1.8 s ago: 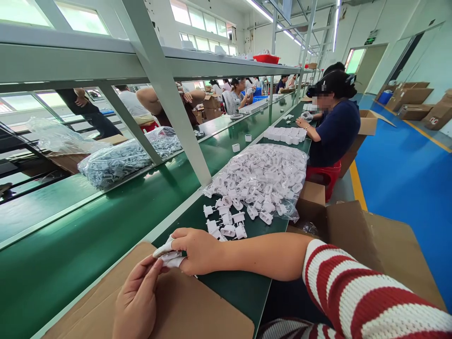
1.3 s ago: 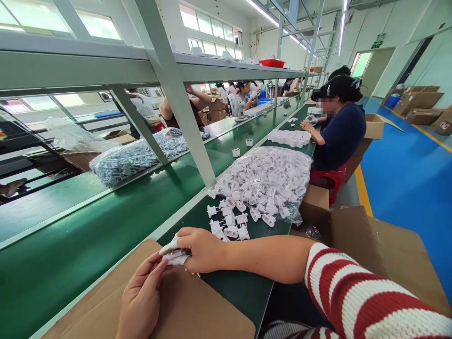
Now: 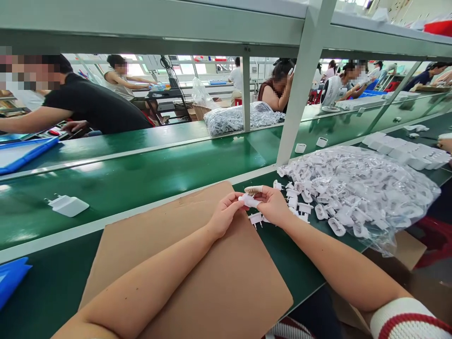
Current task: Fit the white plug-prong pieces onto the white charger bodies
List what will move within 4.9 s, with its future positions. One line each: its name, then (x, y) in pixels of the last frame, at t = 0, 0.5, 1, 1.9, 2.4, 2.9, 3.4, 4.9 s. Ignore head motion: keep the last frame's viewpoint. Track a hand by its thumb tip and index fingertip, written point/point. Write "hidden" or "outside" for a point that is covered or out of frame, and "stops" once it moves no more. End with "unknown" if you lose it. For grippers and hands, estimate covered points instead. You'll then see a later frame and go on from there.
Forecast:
white plug-prong piece: (249, 201) (248, 205) (254, 202) (292, 200) (272, 201) (256, 199) (253, 194) (251, 197)
white charger body: (300, 148) (300, 148) (300, 148) (300, 148) (300, 148) (300, 148) (300, 148) (262, 211)
left hand: (246, 199)/(248, 199) (242, 204)/(247, 200) (238, 193)/(246, 195) (242, 199)/(242, 191) (242, 198)/(242, 192) (248, 198)/(247, 190) (248, 202)/(244, 194) (256, 211)/(251, 202)
right hand: (245, 203)/(245, 192) (246, 205)/(241, 198) (247, 194)/(248, 184) (277, 180)/(278, 171) (264, 188)/(263, 180) (248, 197)/(248, 181) (254, 198)/(248, 184) (248, 201)/(246, 196)

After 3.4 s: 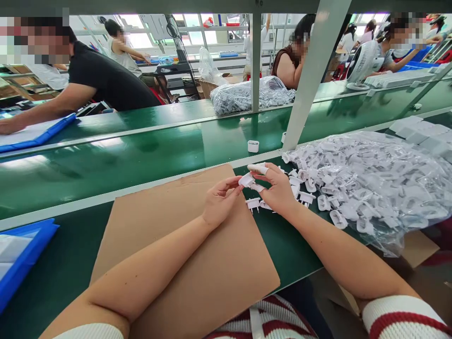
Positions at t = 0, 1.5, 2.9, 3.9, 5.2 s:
white plug-prong piece: (247, 180) (249, 183) (210, 207) hidden (140, 169)
white charger body: (253, 146) (234, 197) (207, 211) (183, 152) (146, 174)
white plug-prong piece: hidden hidden hidden (254, 188) (231, 203)
white charger body: (284, 137) (284, 137) (284, 137) (284, 137) (230, 208)
left hand: (245, 187)/(242, 178) (254, 196)/(250, 187) (236, 209)/(233, 209) (201, 151)/(179, 141) (238, 210)/(239, 207)
right hand: (252, 183)/(246, 168) (246, 186)/(243, 181) (241, 201)/(228, 201) (255, 195)/(249, 186) (235, 202)/(229, 194)

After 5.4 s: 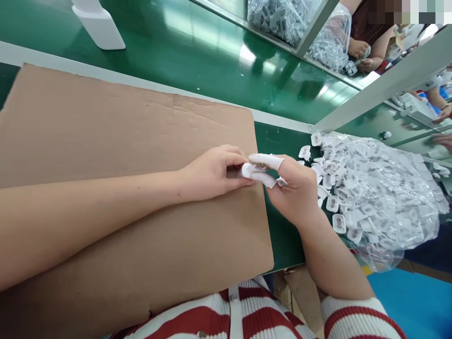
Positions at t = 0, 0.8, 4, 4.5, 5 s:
white plug-prong piece: (250, 170) (250, 170) (163, 35) stops
white charger body: (237, 172) (239, 173) (171, 53) stops
left hand: (259, 182)/(253, 178) (255, 179)/(249, 179) (226, 99)/(210, 68) (230, 106)/(224, 80) (228, 110)/(227, 89)

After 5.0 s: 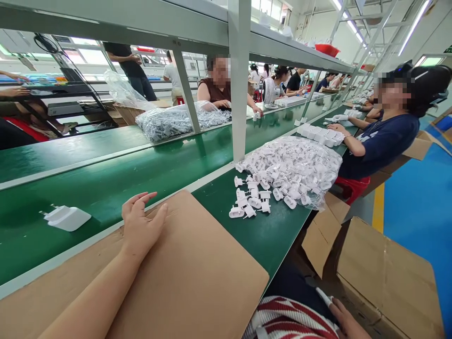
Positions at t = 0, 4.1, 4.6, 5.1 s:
right hand: (337, 331)/(322, 309) outside (333, 319)/(336, 319) unknown

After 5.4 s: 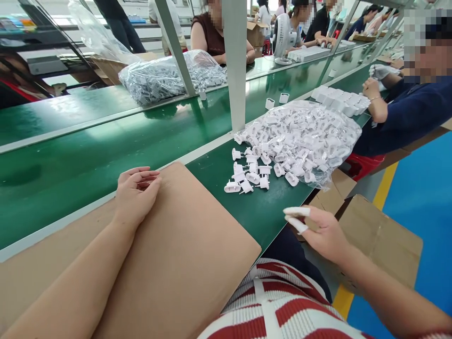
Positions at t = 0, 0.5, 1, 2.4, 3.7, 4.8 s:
white plug-prong piece: (232, 187) (195, 189) (189, 207) (186, 229) hidden (151, 206)
white charger body: (269, 104) (269, 104) (269, 104) hidden (225, 122) (168, 212)
left hand: (160, 178)/(158, 173) (161, 179)/(160, 176) (162, 180)/(160, 177) (164, 181)/(162, 178) (218, 131)/(214, 122) (199, 208)/(195, 199)
right hand: (292, 219)/(284, 212) (201, 194)/(194, 187) (188, 217)/(186, 206) (183, 226)/(181, 226) (202, 218)/(199, 229) (190, 191)/(181, 182)

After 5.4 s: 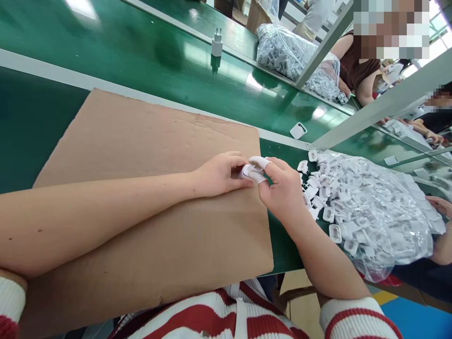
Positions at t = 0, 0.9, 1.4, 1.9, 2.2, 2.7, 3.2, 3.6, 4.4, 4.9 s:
white plug-prong piece: (251, 172) (248, 174) (283, 182) (309, 188) (265, 97) (257, 75) stops
white charger body: (241, 173) (238, 174) (266, 182) (295, 190) (254, 103) (247, 89) stops
white plug-prong piece: hidden hidden hidden hidden (302, 166) (305, 155) (291, 166) (269, 172) stops
white charger body: (298, 131) (298, 131) (298, 131) (298, 131) (298, 131) (224, 106) (246, 167) (241, 171) (245, 173) (246, 174)
left hand: (257, 183)/(248, 179) (256, 183)/(245, 180) (252, 181)/(241, 179) (256, 176)/(246, 168) (228, 107)/(221, 103) (250, 116)/(233, 97) (267, 184)/(275, 165) (270, 182)/(264, 179) stops

